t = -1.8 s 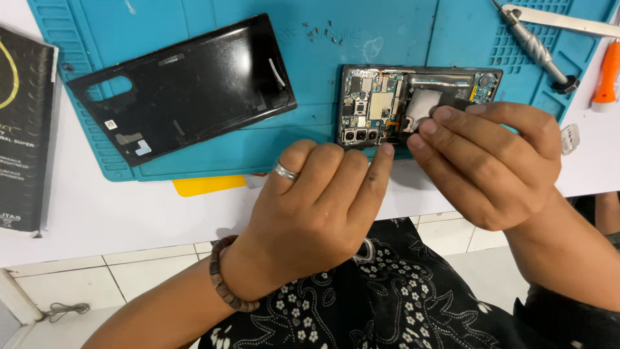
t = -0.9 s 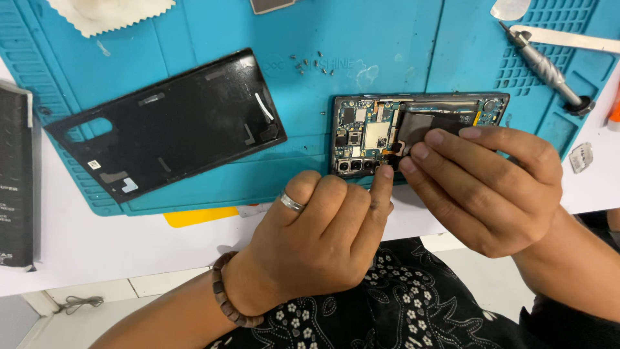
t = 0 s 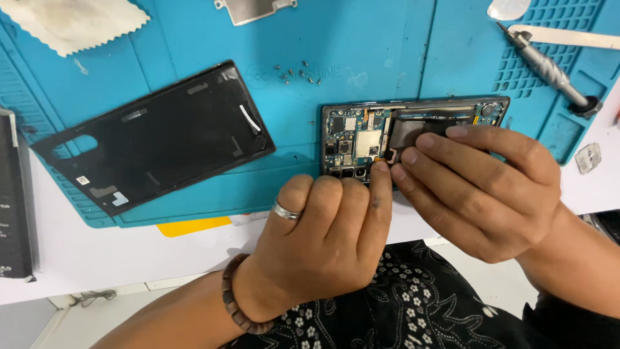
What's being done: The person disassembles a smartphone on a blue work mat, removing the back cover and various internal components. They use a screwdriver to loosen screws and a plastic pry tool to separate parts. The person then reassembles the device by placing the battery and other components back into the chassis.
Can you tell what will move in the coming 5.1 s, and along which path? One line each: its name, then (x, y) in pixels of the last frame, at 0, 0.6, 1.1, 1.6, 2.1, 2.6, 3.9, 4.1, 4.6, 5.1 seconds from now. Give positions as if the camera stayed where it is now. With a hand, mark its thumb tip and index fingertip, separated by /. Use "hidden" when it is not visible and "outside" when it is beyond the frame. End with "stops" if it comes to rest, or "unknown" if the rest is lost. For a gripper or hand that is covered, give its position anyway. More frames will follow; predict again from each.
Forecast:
opened smartphone chassis: (411, 141) (411, 141) (409, 142) (409, 142) (408, 142) (409, 145) (474, 218) (456, 213) (455, 216) (461, 201)
black wireless charging coil sheet: (433, 139) (432, 139) (430, 139) (429, 139) (429, 139) (428, 141) (489, 192) (491, 193) (460, 169) (455, 174)
left hand: (387, 186)/(381, 178) (384, 198)/(387, 179) (387, 190)/(377, 193) (388, 196)/(380, 186) (382, 190)/(381, 182) (389, 185)/(382, 177) (479, 276)/(426, 52) (441, 242)/(380, 48) (445, 244)/(414, 78) (455, 248)/(418, 83)
right hand: (420, 179)/(398, 173) (410, 176)/(398, 176) (412, 171)/(401, 177) (409, 169)/(401, 176) (404, 173)/(397, 175) (405, 171)/(396, 176) (497, 207)/(493, 177) (498, 198)/(495, 188) (488, 173)/(492, 164) (457, 190)/(452, 191)

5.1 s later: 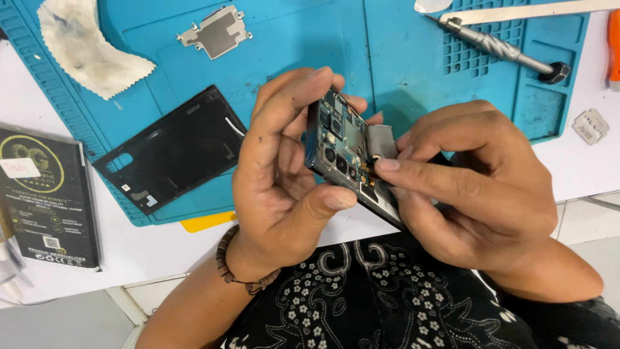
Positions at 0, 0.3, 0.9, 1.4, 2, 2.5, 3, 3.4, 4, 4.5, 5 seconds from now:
opened smartphone chassis: (360, 163) (360, 160) (358, 163) (359, 164) (359, 163) (353, 159) (346, 158) (357, 145) (366, 145) (365, 138) (363, 138)
black wireless charging coil sheet: (392, 150) (388, 146) (385, 148) (384, 149) (385, 150) (387, 154) (384, 151) (397, 154) (393, 150) (392, 139) (387, 138)
left hand: (341, 194)/(326, 81) (344, 189)/(325, 80) (341, 178)/(323, 76) (341, 179)/(323, 78) (341, 181)/(324, 81) (331, 184)/(315, 80) (316, 206)/(297, 91) (328, 220)/(291, 94) (343, 180)/(285, 103) (337, 193)/(285, 113) (343, 185)/(287, 112)
right hand: (401, 165)/(389, 164) (398, 156)/(383, 159) (397, 159)/(381, 161) (393, 162)/(377, 163) (394, 163)/(378, 164) (397, 210)/(369, 162) (381, 206)/(360, 164) (387, 213)/(390, 167) (378, 209)/(375, 163) (381, 181)/(355, 162) (387, 185)/(361, 161)

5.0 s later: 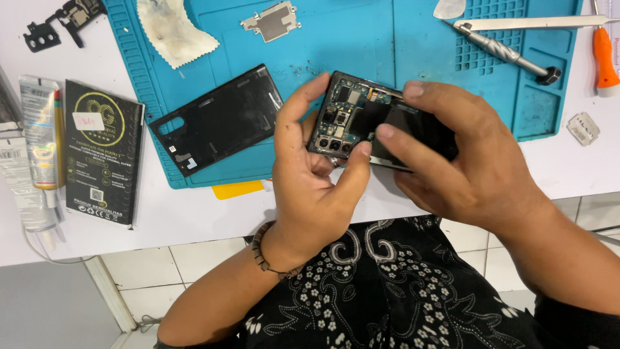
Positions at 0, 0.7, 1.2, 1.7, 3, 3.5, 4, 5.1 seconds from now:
black plastic motherboard cover: (78, 14) (78, 14) (78, 14) hidden hidden hidden (353, 125) (343, 119)
left hand: (368, 147)/(328, 82) (280, 179)/(244, 133) (50, 109)/(0, 78) (149, 23)/outside unknown
right hand: (403, 159)/(382, 133) (404, 160)/(421, 88) (402, 165)/(405, 102) (468, 154)/(488, 102) unknown

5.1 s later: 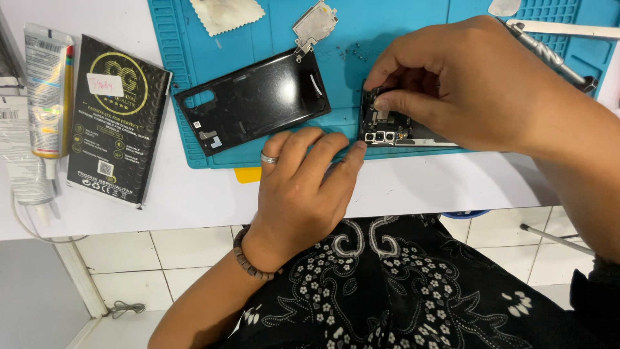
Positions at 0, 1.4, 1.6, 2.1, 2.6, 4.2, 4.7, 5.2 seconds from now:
black plastic motherboard cover: (378, 107) (374, 105) (374, 103) (379, 103) (377, 100) (382, 122) stops
left hand: (354, 153)/(360, 150) (371, 152)/(365, 130) (375, 152)/(368, 129) (381, 151)/(374, 129) (397, 159)/(385, 124) unknown
right hand: (382, 106)/(374, 92) (370, 95)/(375, 92) (377, 99)/(377, 91) (410, 91)/(390, 93) (421, 93)/(392, 91) unknown

